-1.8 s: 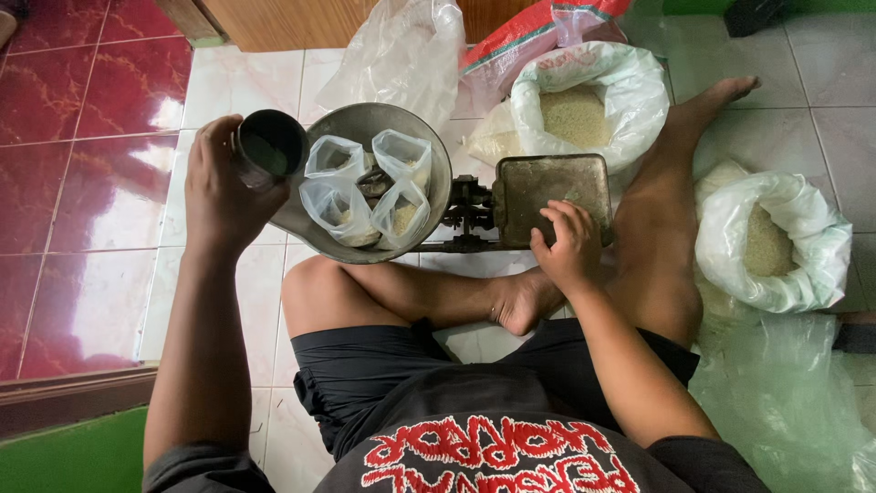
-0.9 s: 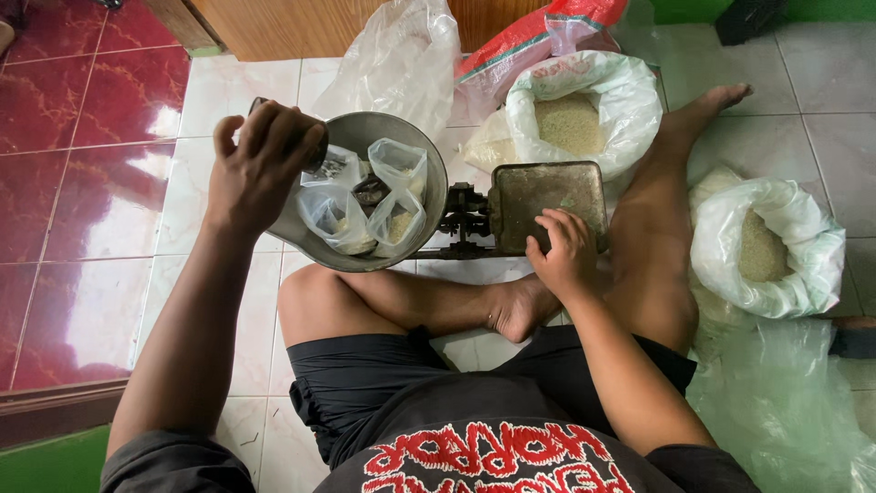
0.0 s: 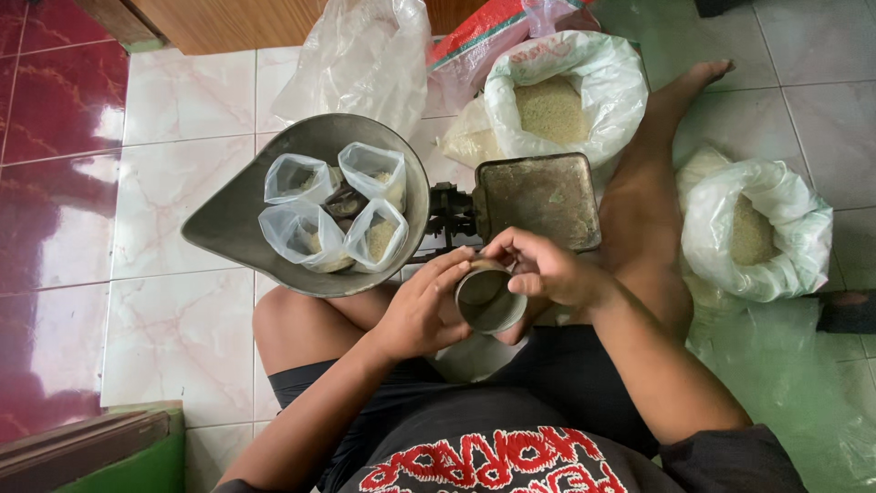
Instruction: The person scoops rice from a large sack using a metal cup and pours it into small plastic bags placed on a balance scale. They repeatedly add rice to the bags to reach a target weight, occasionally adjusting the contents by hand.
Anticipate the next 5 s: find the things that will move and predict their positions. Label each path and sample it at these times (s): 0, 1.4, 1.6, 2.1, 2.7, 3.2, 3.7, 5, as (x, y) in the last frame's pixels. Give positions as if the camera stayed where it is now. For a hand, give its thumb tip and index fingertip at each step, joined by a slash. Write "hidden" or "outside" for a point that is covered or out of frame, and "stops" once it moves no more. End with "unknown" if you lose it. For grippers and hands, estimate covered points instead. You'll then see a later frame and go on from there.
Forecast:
rusty metal cup: (489, 294) (597, 101) (537, 125) (389, 119) (375, 133) (496, 54) (561, 115) (561, 114)
left hand: (478, 317)/(469, 263) (457, 322)/(448, 290) stops
right hand: (508, 285)/(484, 253) (634, 85)/(618, 96) (572, 117)/(555, 114) (386, 153)/(415, 102) (386, 176)/(381, 134) (483, 89)/(516, 47) (549, 128)/(576, 101) (551, 127)/(575, 101)

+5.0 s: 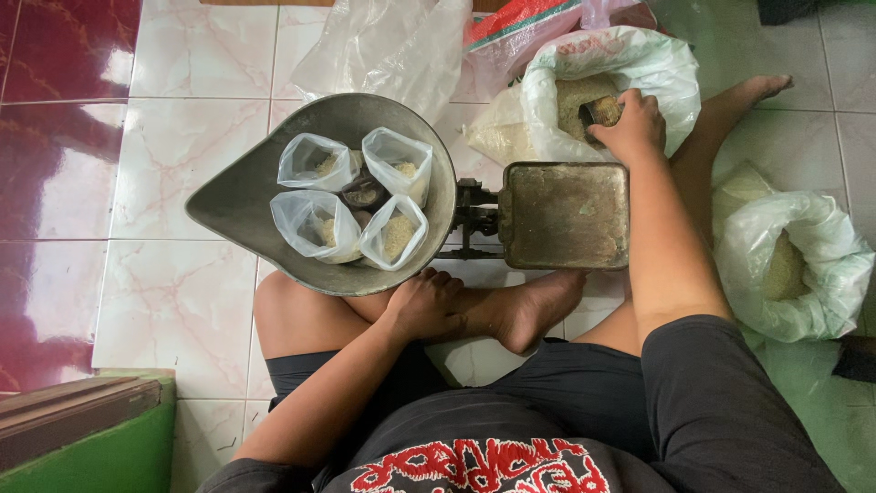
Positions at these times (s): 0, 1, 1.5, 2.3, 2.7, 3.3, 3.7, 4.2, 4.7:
rusty metal cup: (602, 115) (589, 110) (592, 101) (411, 194) (405, 205) (592, 61) (601, 117) (588, 120) (652, 131)
right hand: (590, 127)/(620, 102) (598, 109)/(612, 107) (621, 104)/(620, 100) (410, 246)/(436, 191) (414, 251)/(414, 223) (578, 92)/(623, 62) (589, 125)/(616, 102) (596, 115)/(614, 103) (695, 128)/(664, 122)

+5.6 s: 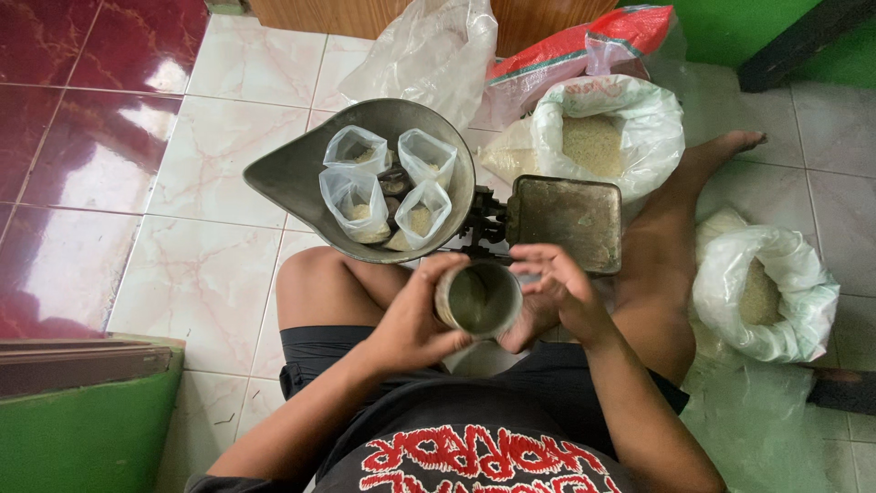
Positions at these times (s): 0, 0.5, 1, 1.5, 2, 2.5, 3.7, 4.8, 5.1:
rusty metal cup: (478, 297) (296, 125) (318, 130) (327, 129) (333, 138) (506, 275) (589, 152) (468, 311) (335, 232)
left hand: (478, 341)/(462, 259) (293, 157)/(262, 103) (303, 145)/(320, 111) (312, 140)/(340, 120) (332, 180)/(300, 115) (506, 298)/(485, 251) (466, 328)/(466, 297) (484, 353)/(456, 264) (373, 254)/(296, 198)
right hand: (549, 281)/(524, 247) (568, 239)/(606, 214) (565, 241)/(600, 215) (564, 241)/(598, 214) (557, 250)/(583, 222) (545, 287)/(516, 242) (597, 150)/(614, 141) (525, 305)/(494, 281) (552, 251)/(571, 228)

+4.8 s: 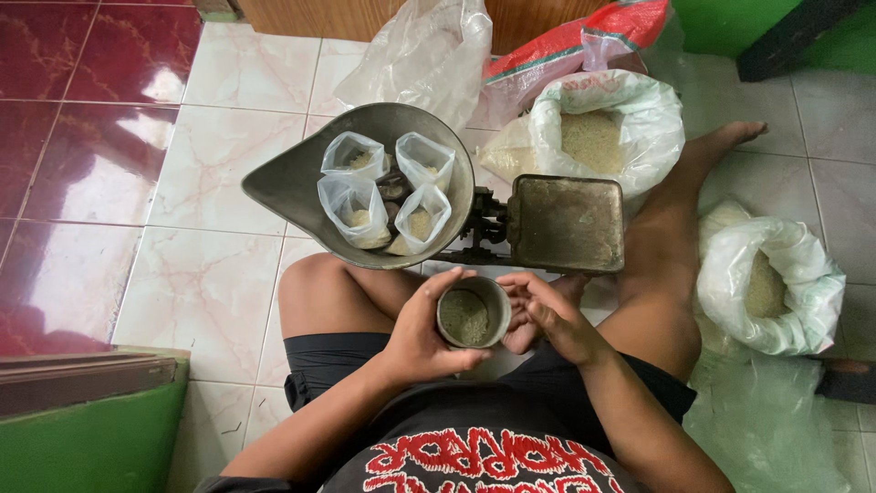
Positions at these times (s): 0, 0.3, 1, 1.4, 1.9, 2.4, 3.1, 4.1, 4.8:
rusty metal cup: (472, 314) (337, 239) (310, 189) stops
left hand: (489, 356)/(459, 267) (375, 260)/(297, 207) (302, 209)/(329, 168) (299, 209)/(330, 167) (303, 200)/(328, 167) (302, 198)/(332, 174) (301, 197)/(333, 174) (308, 197)/(332, 173) (310, 199)/(334, 171)
right hand: (529, 305)/(498, 282) (554, 249)/(573, 226) (547, 254)/(570, 227) (549, 253)/(570, 227) stops

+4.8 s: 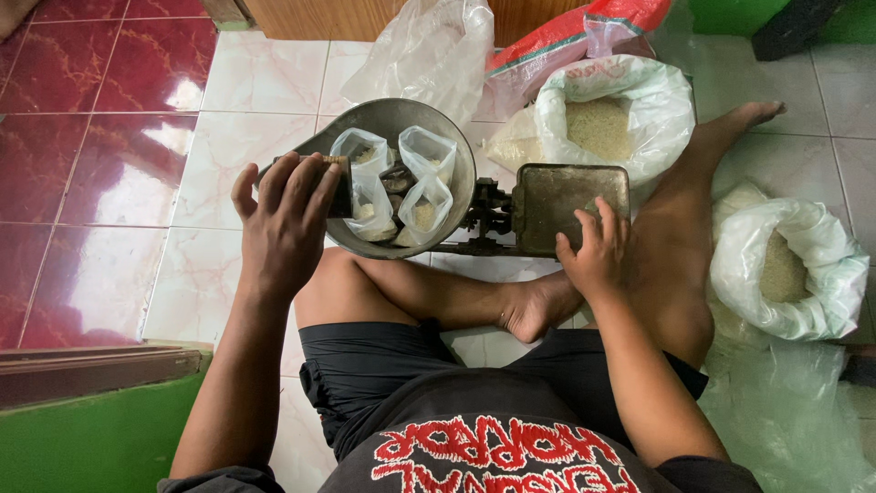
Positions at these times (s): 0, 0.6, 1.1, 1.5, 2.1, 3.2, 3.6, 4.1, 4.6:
rusty metal cup: (319, 185) (316, 161) (396, 116) (403, 129) (406, 131) (518, 238) (553, 217) (610, 133) (597, 133)
left hand: (314, 191)/(336, 163) (337, 198)/(266, 122) (385, 145)/(399, 78) (398, 137)/(421, 109) (399, 144)/(425, 117) (515, 280)/(511, 199) (505, 294)/(504, 252) (477, 309)/(477, 280) (475, 309)/(475, 284)
right hand: (559, 236)/(577, 215) (561, 235)/(578, 215) (564, 236)/(577, 214) (564, 234)/(577, 215) (564, 234)/(577, 213) (572, 255)/(563, 225) (575, 223)/(573, 191) (596, 132)/(628, 115) (583, 147)/(609, 120)

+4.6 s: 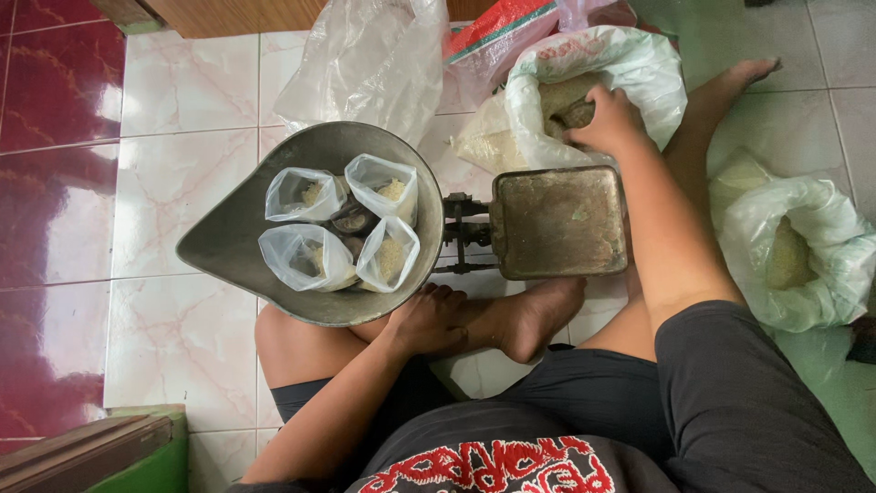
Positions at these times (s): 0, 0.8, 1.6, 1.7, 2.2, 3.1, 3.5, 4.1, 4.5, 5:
rusty metal cup: (576, 118) (621, 165) (356, 341) (307, 324) (217, 178) (257, 184) (253, 188) (248, 187) (254, 182) (250, 188)
left hand: (462, 332)/(459, 302) (473, 334)/(468, 300) (394, 365)/(316, 303) (350, 341)/(250, 294) (229, 202)/(170, 152) (254, 189)/(263, 157) (260, 191)/(277, 165) (255, 189)/(268, 156) (257, 184)/(275, 159) (258, 186)/(276, 161)
right hand: (562, 136)/(588, 101) (662, 151)/(626, 160) (568, 263)/(586, 239) (568, 261)/(589, 240) (552, 253)/(575, 230) stops

